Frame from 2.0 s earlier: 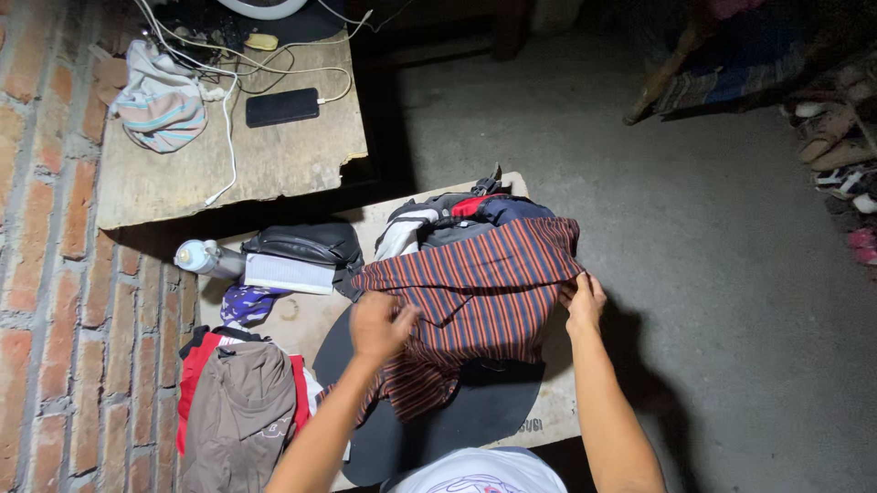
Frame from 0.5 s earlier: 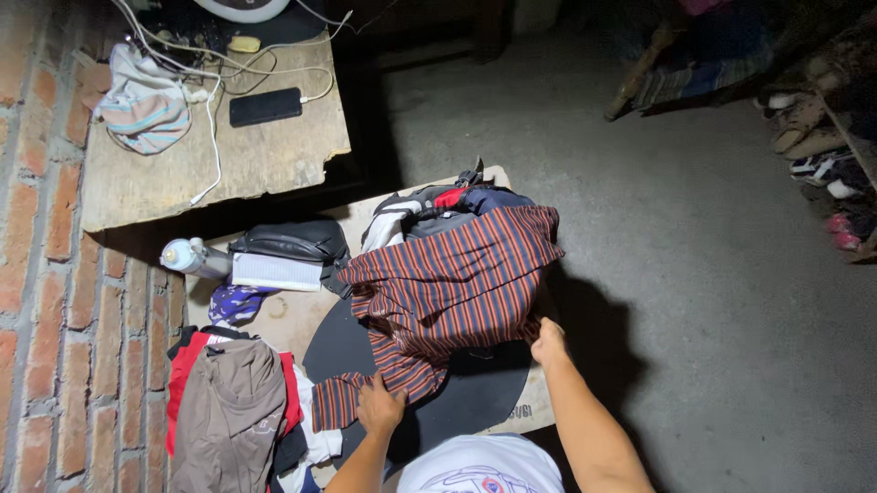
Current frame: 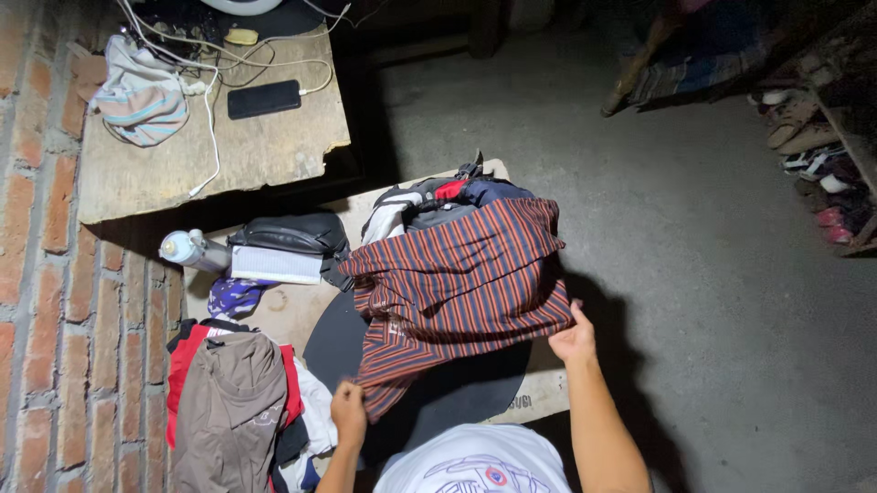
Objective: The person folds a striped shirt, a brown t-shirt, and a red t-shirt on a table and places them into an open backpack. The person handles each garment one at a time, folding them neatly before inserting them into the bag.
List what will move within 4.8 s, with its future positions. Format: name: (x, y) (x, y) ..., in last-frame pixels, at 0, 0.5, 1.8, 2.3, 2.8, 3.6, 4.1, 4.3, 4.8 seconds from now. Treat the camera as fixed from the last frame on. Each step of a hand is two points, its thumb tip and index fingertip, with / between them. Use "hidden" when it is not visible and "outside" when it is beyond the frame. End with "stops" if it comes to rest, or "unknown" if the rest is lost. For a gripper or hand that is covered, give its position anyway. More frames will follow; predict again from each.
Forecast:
striped shirt: (456, 285) (450, 294) (447, 272) (447, 268) (450, 269) (448, 264) (447, 266) (446, 265) (453, 261)
left hand: (360, 380)/(363, 389) (307, 398)/(312, 387) (341, 341)/(360, 317) (380, 354)/(364, 317) (352, 319)/(347, 311) (353, 313)/(348, 318) (361, 324)/(356, 319) (360, 322)/(356, 317) (360, 334)/(356, 328)
right hand: (574, 297)/(565, 293) (600, 285)/(593, 280) (407, 355)/(388, 344) (406, 388)/(396, 382) (483, 304)/(473, 296) (498, 254)/(489, 230) (477, 266)/(450, 226) (523, 259)/(491, 228) (555, 254)/(559, 230)

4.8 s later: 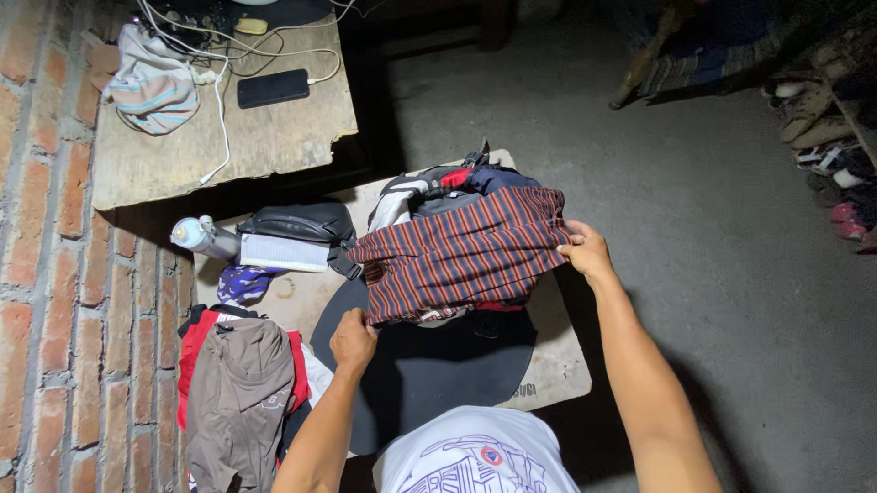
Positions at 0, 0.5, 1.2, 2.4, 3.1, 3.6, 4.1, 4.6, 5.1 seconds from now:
striped shirt: (460, 255) (465, 255) (466, 260) (416, 273) (415, 272) (473, 251) stops
left hand: (367, 325)/(363, 318) (377, 316)/(409, 325) (367, 308)/(374, 297) (325, 322)/(338, 302) (319, 323)/(331, 305) (391, 323)/(400, 313) (378, 281)/(370, 273) (368, 231)/(369, 226) (375, 255)/(371, 255)
right hand: (562, 249)/(567, 226) (569, 252)/(540, 260) (584, 242)/(556, 236) (429, 319)/(424, 278) (476, 252)/(480, 245) (550, 220)/(552, 201) (551, 229)/(554, 220) (558, 231)/(562, 221) (554, 227)/(562, 213)

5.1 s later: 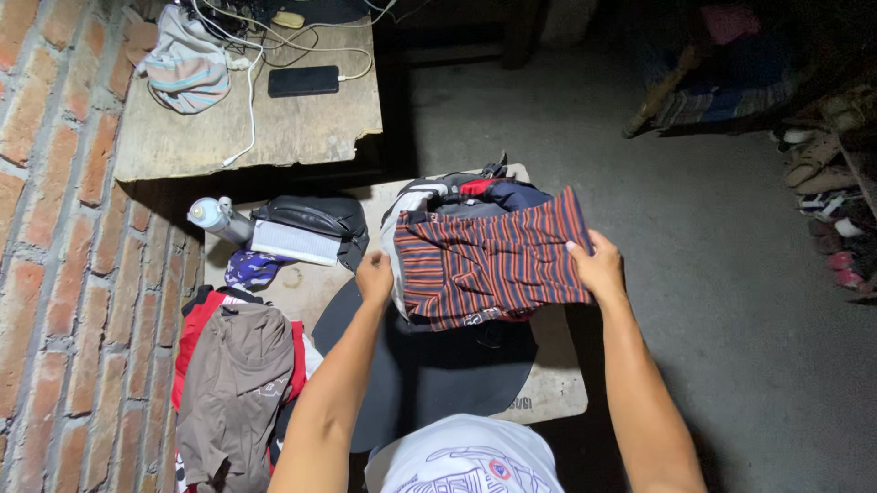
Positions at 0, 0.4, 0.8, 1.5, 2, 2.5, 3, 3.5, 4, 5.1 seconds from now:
striped shirt: (491, 263) (436, 270) (437, 268) (438, 275) (382, 300) (415, 313) (461, 314) (472, 246) stops
left hand: (385, 256)/(380, 256) (382, 256)/(398, 262) (403, 261)/(405, 255) (404, 281)/(392, 285) (373, 300)/(406, 290) (363, 309)/(400, 295) (396, 292)/(427, 294) (432, 245)/(437, 245) (435, 241)/(406, 230) (428, 206)/(414, 194)
right hand: (570, 245)/(579, 232) (453, 267)/(464, 240) (436, 309)/(448, 277) (462, 289)/(466, 281) (437, 340)/(406, 311) (472, 312)/(494, 271) (504, 305)/(503, 285) (513, 245)/(511, 242) (512, 231)/(529, 218) (515, 222)/(522, 216)

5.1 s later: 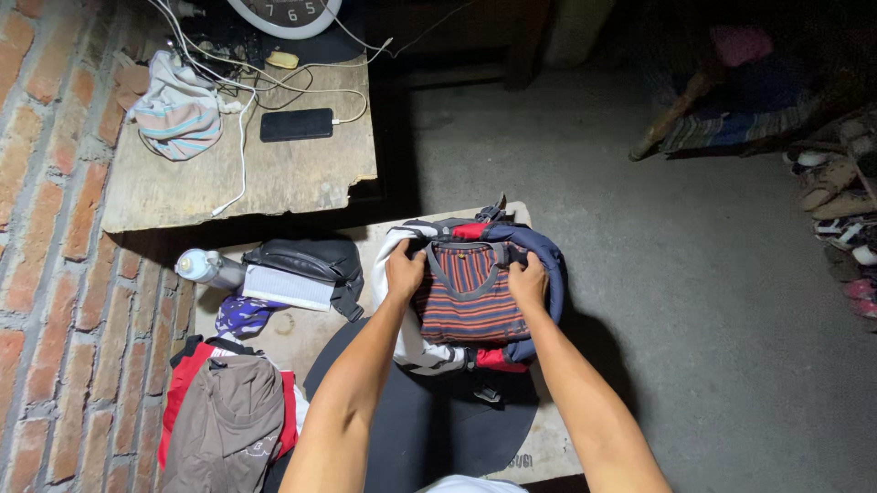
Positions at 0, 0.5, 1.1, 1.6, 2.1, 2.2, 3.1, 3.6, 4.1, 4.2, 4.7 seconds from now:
left hand: (424, 249)/(408, 236) (443, 259)/(419, 229) (453, 261)/(417, 222) (454, 367)/(414, 316) (434, 381)/(437, 372) (442, 381)/(444, 372) (473, 400)/(472, 366) (494, 379)/(490, 371) (506, 380)/(499, 355) (511, 382)/(495, 354) (526, 377)/(523, 350)
right hand: (515, 261)/(522, 253) (514, 257)/(526, 240) (466, 286)/(483, 254) (465, 286)/(485, 255) (442, 325)/(464, 285) (442, 323)/(465, 282) (469, 332)/(509, 309) (465, 318)/(507, 294) (476, 299)/(508, 291) (478, 299)/(507, 292) (471, 308)/(508, 293)

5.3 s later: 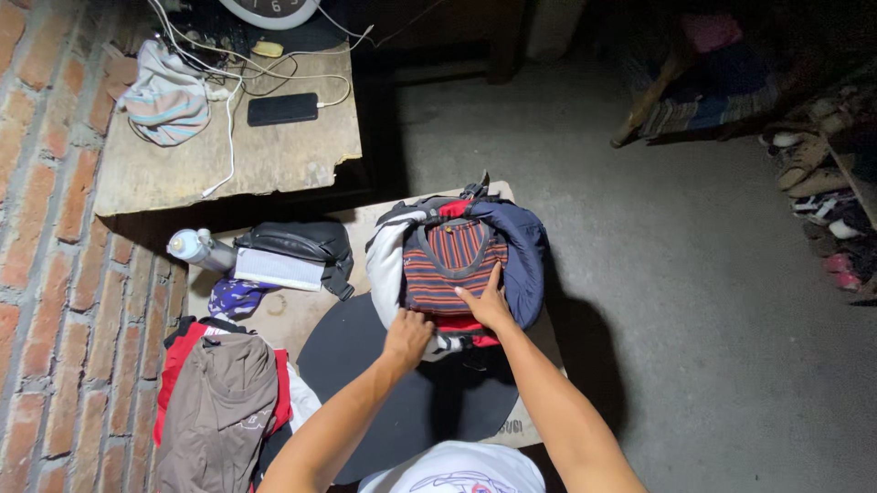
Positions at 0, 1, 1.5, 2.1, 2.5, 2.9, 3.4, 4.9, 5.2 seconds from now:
striped shirt: (454, 268) (449, 269) (452, 269) (451, 265) (451, 265) (451, 265) (437, 262) (414, 288) (414, 288)
left hand: (423, 340)/(425, 329) (416, 344)/(418, 329) (414, 368)/(420, 337) (400, 337)/(392, 342) (397, 290)/(394, 302) (392, 289)/(392, 306) (396, 292)/(395, 309) (382, 362)/(382, 365) (336, 385)/(336, 386)
right hand: (459, 292)/(503, 264) (439, 315)/(450, 278) (446, 320)/(455, 280) (509, 283)/(555, 286) (535, 270)/(542, 264) (502, 265)/(538, 237) (434, 271)/(465, 223) (425, 301)/(430, 271) (429, 304)/(434, 275)

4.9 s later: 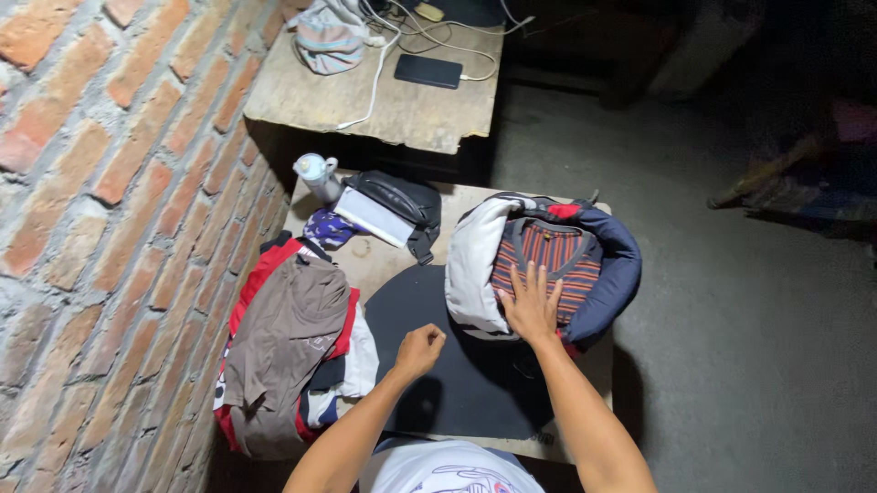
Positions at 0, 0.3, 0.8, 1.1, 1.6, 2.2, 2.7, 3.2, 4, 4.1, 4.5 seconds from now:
brown t-shirt: (285, 336) (285, 336) (285, 333) (289, 329) (296, 331) (271, 343) (295, 290) (401, 263) (428, 244) (412, 239) (369, 242)
left hand: (441, 336)/(439, 339) (390, 341)/(388, 342) (319, 317)/(313, 313) (307, 309)/(287, 293) (298, 309)/(296, 309) (272, 273)/(276, 274) (273, 199)/(286, 203) (253, 165)/(260, 168) (238, 109)/(239, 120) (201, 98)/(205, 108) (128, 53)/(131, 67)
right hand: (500, 294)/(514, 267) (502, 298)/(515, 272) (504, 303)/(519, 278) (507, 303)/(523, 277) (506, 304)/(524, 278) (507, 299)/(531, 272) (377, 338)/(385, 291) (567, 234)/(557, 220) (622, 204)/(615, 213) (625, 208)/(608, 207) (577, 212)/(575, 228)

